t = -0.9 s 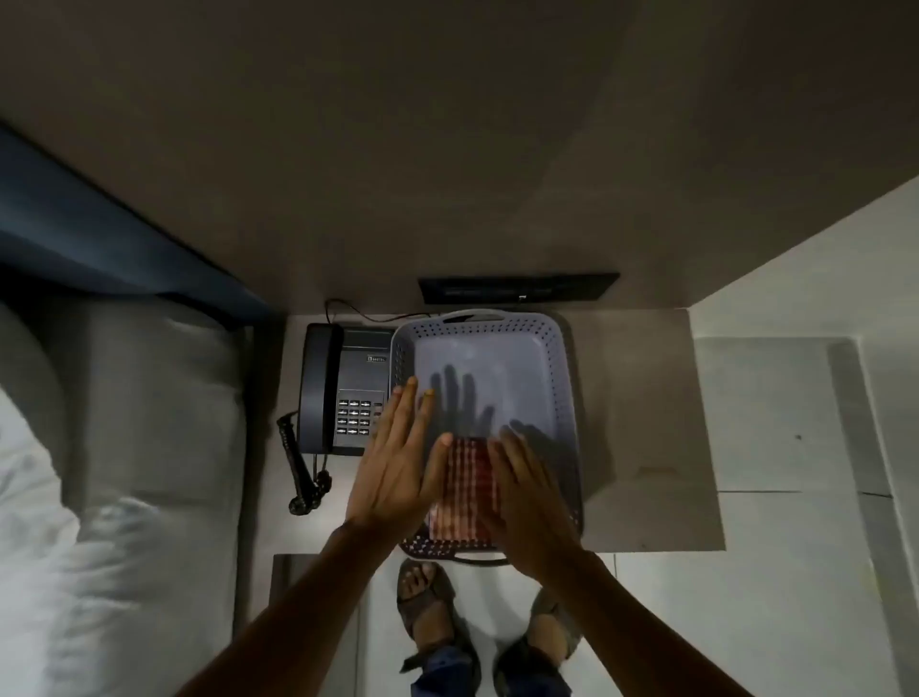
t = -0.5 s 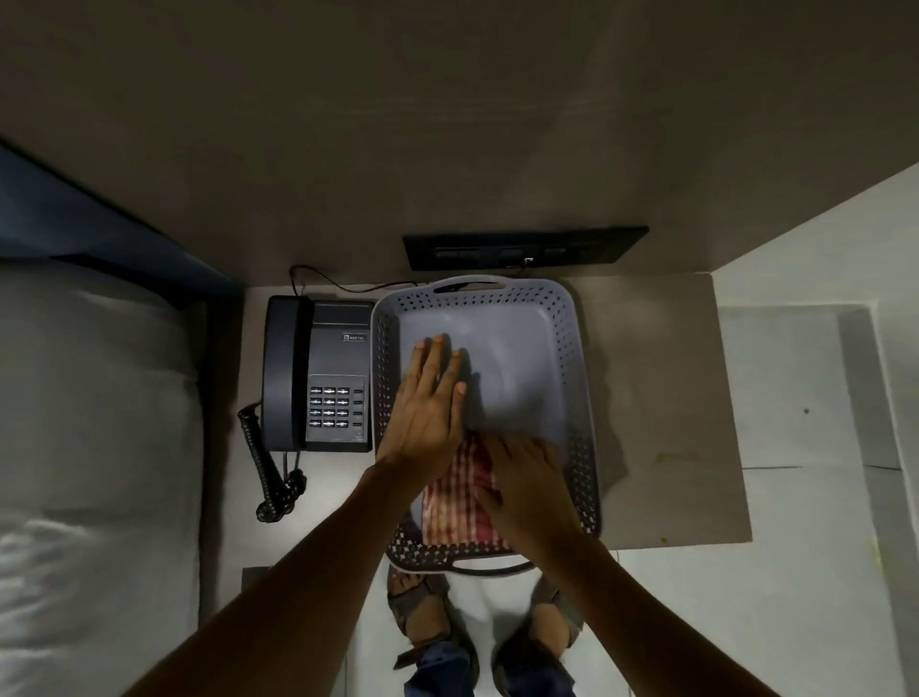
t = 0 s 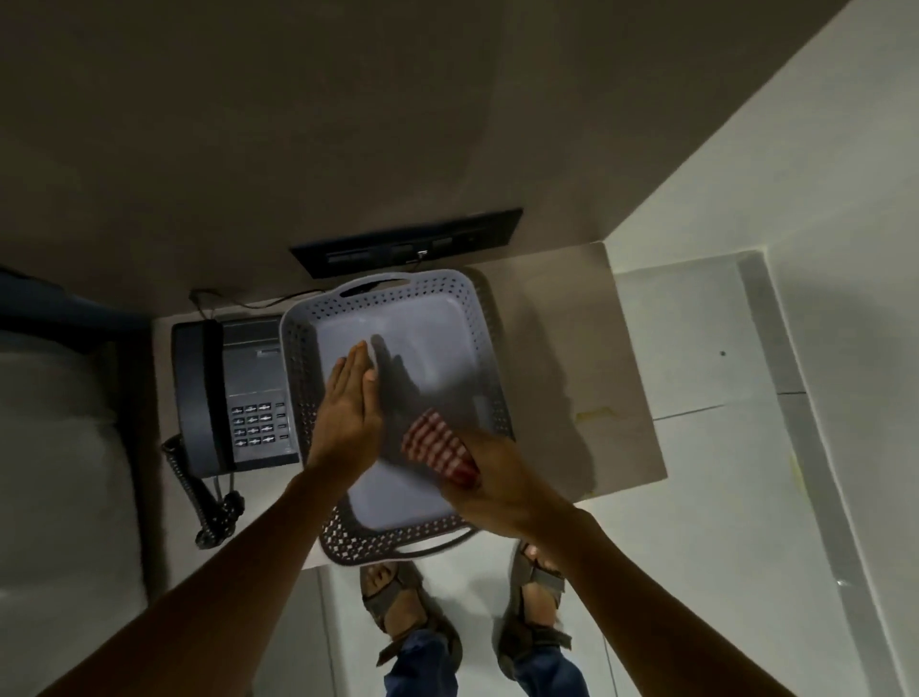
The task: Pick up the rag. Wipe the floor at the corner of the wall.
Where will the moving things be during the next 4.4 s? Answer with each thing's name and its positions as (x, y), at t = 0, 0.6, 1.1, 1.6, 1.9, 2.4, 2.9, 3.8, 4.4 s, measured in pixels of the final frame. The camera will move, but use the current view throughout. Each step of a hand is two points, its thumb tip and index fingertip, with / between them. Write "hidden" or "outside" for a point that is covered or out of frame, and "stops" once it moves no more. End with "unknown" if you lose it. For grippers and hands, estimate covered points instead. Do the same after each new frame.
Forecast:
red and white checkered rag: (442, 451) (777, 526) outside (905, 515) (842, 486) (782, 479) (784, 469) (783, 486) (796, 490)
left hand: (373, 374)/(363, 345) (647, 426)/(601, 363) (893, 473)/(851, 411) (819, 481)/(801, 441) (765, 472)/(753, 443) (744, 473)/(744, 448) stops
right hand: (438, 486)/(434, 446) (796, 533)/(779, 514) outside (901, 519)/(900, 515) (846, 507)/(860, 480) (771, 498)/(784, 471) (776, 484)/(784, 462) (773, 505)/(781, 479) (788, 507)/(791, 482)

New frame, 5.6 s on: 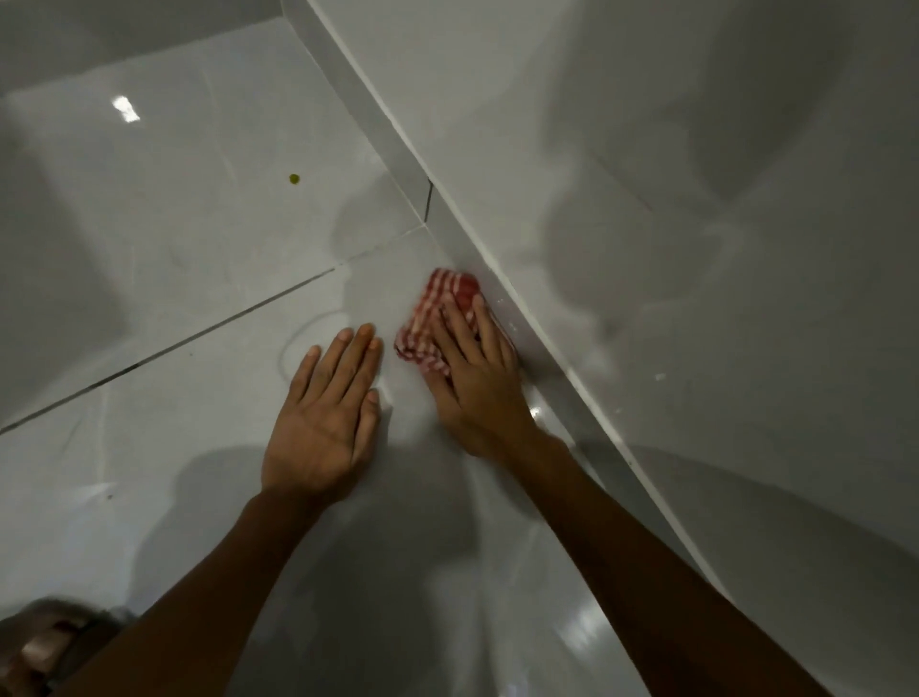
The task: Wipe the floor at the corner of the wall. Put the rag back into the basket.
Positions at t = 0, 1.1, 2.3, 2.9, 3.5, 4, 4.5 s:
red and white checkered rag: (442, 322) (473, 374) (617, 526) hidden hidden hidden hidden
left hand: (371, 394)/(371, 339) (377, 394)/(367, 339) (134, 515)/(194, 320) unknown
right hand: (433, 364)/(444, 312) (462, 416)/(479, 359) (712, 444)/(569, 466) unknown

